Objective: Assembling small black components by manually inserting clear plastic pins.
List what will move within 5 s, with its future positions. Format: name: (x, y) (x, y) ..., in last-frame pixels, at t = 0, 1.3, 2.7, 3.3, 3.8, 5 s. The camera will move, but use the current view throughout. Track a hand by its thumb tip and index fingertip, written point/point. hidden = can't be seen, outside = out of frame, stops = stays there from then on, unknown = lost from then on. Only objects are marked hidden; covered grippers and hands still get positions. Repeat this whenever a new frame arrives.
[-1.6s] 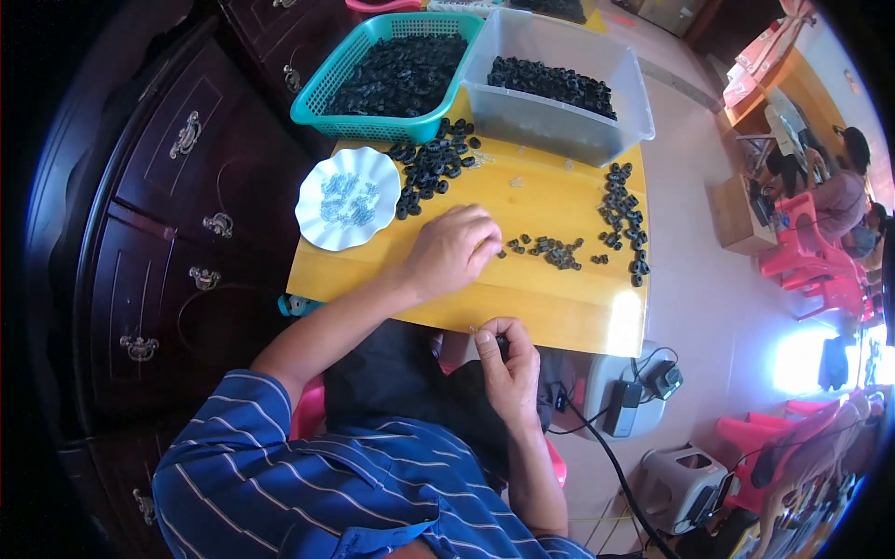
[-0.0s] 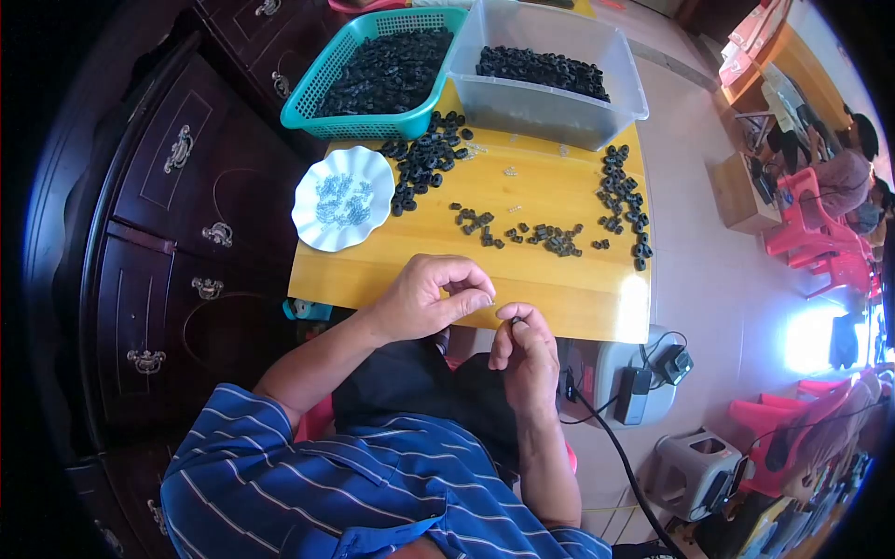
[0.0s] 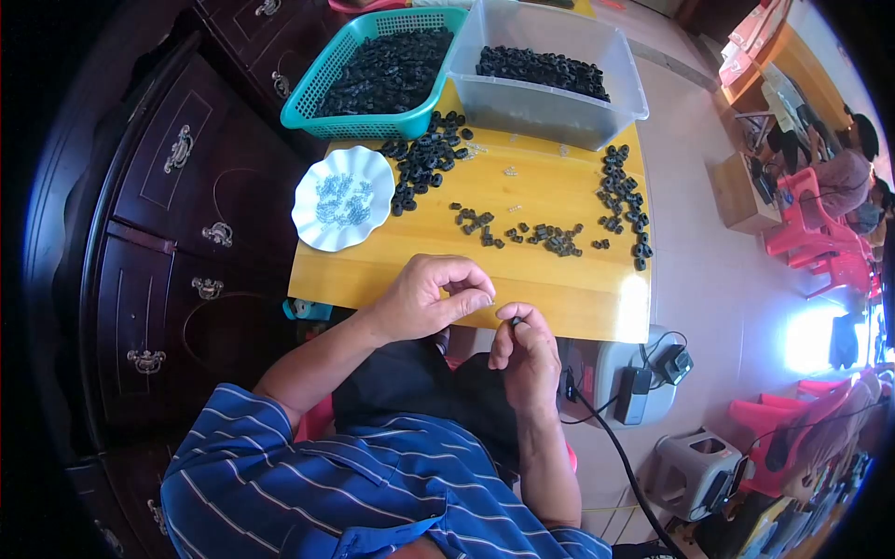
black oval plastic housing: (516, 321) (493, 316) (489, 322) (481, 324) stops
small black plastic insert: (454, 205) (454, 205) (455, 205) (458, 268) (470, 317) (471, 317)
left hand: (486, 297)/(486, 296) (486, 307)/(486, 304) (453, 208)/(455, 194) (455, 274)/(457, 267) (465, 317)/(468, 312) (472, 325)/(476, 311)
right hand: (518, 324)/(501, 308) (488, 324)/(482, 315) (497, 325)/(479, 329) (488, 331)/(478, 319) stops

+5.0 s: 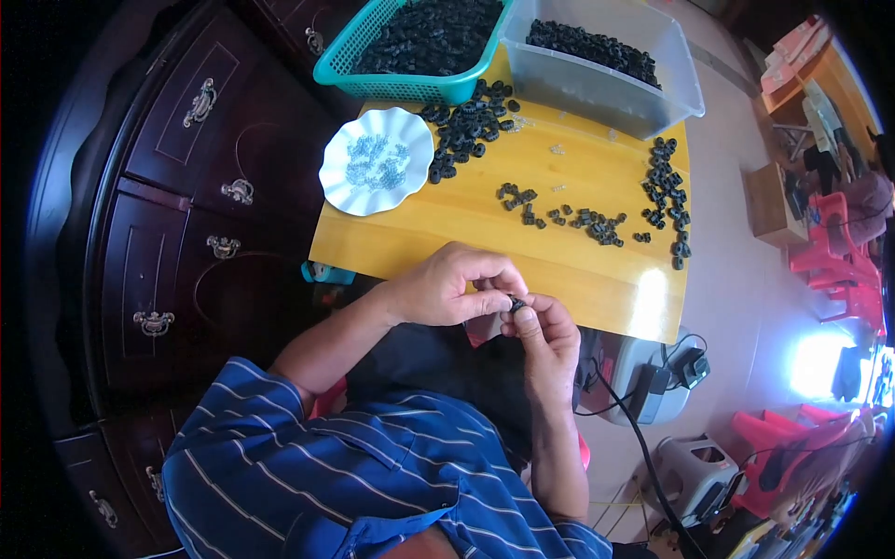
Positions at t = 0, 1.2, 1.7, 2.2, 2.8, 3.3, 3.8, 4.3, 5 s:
black oval plastic housing: (516, 303) (519, 308) (527, 237) hidden hidden hidden hidden hidden hidden
black oval plastic housing: hidden hidden hidden hidden (509, 142) (495, 219) (493, 228) (484, 212) (480, 211)
left hand: (506, 306)/(512, 292) (522, 313)/(526, 292) (493, 263)/(488, 255) (497, 257)/(487, 260) (497, 257)/(487, 260) (490, 233)/(488, 212) (493, 232)/(494, 227) (476, 212)/(483, 212) (473, 211)/(480, 213)
right hand: (521, 310)/(515, 301) (532, 309)/(521, 304) (534, 242)/(524, 239) (507, 91)/(510, 83) (511, 145)/(512, 138) (504, 223)/(509, 223) (564, 192)/(565, 186) (562, 180)/(574, 183) (561, 179)/(566, 181)

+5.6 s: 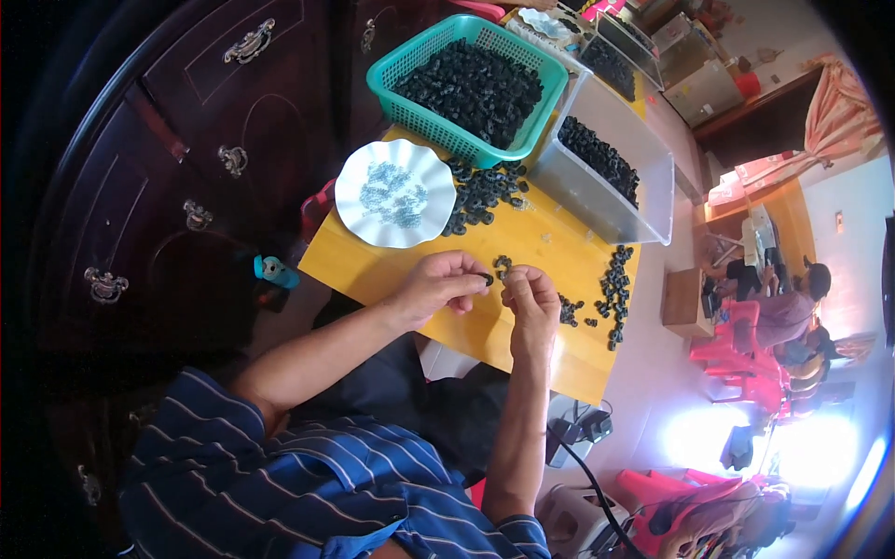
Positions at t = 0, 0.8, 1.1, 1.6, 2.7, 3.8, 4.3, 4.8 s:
black oval plastic housing: (487, 278) (488, 292) (489, 290) (478, 271) (491, 293) (486, 297) (485, 301) (480, 293)
left hand: (482, 280)/(484, 278) (483, 292)/(486, 288) (481, 290)/(486, 289) (474, 272)/(476, 272) (484, 294)/(487, 291) (482, 299)/(482, 296) stops
right hand: (516, 273)/(511, 271) (499, 292)/(497, 290) (505, 281)/(500, 284) (495, 258)/(506, 261) (506, 294)/(497, 292) (493, 298)/(491, 305) (489, 309)/(482, 312) (494, 296)/(477, 298)

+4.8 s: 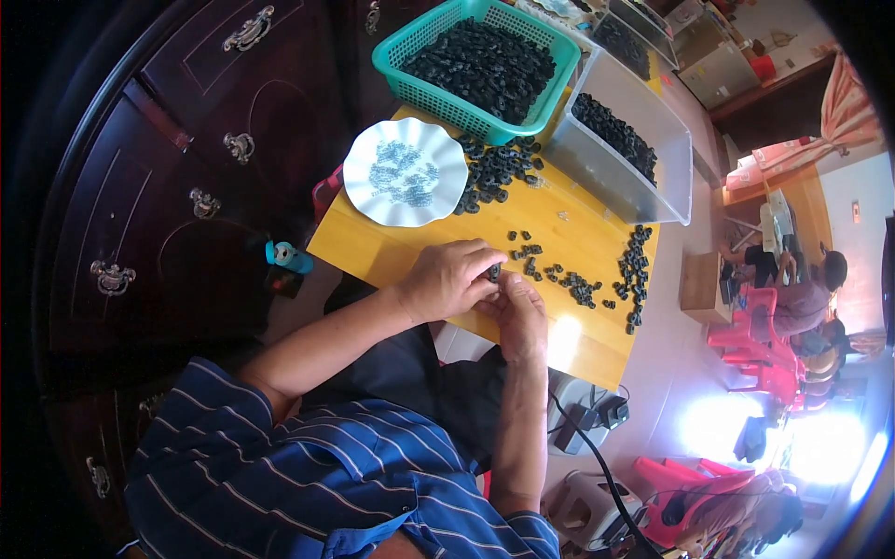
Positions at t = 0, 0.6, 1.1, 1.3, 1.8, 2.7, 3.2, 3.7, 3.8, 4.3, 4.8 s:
black oval plastic housing: (494, 273) (487, 264) (527, 115) hidden hidden hidden hidden hidden hidden hidden hidden
black oval plastic housing: hidden hidden hidden hidden hidden hidden hidden (501, 198) (502, 202) (492, 228) (480, 261)
left hand: (493, 282)/(501, 257) (489, 271)/(494, 253) (481, 281)/(480, 261) (482, 281)/(480, 266) (478, 280)/(478, 265) (483, 282)/(485, 267) (479, 279)/(481, 265) (479, 279)/(481, 267) (480, 279)/(482, 265) (497, 271)/(504, 250) (484, 269)/(481, 260)
right hand: (509, 276)/(491, 278) (500, 266)/(486, 267) (530, 129)/(526, 117) (527, 110)/(530, 93) (545, 228)/(502, 190) (520, 190)/(518, 189) (506, 207)/(511, 200) (497, 204)/(506, 195) (501, 208)/(510, 200) (497, 259)/(495, 259) (539, 244)/(536, 248)

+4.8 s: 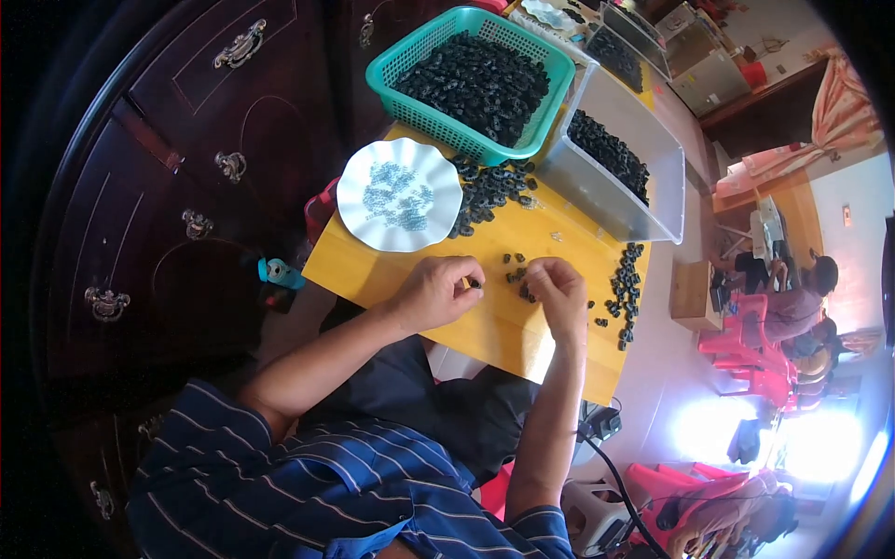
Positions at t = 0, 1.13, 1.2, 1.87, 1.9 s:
black oval plastic housing: (474, 284) (481, 282) (484, 281) (494, 293) (494, 293)
right hand: (532, 266)/(529, 269) (560, 245)/(563, 246) (562, 250)/(564, 253) (506, 301)/(507, 297) (505, 302)/(506, 298)

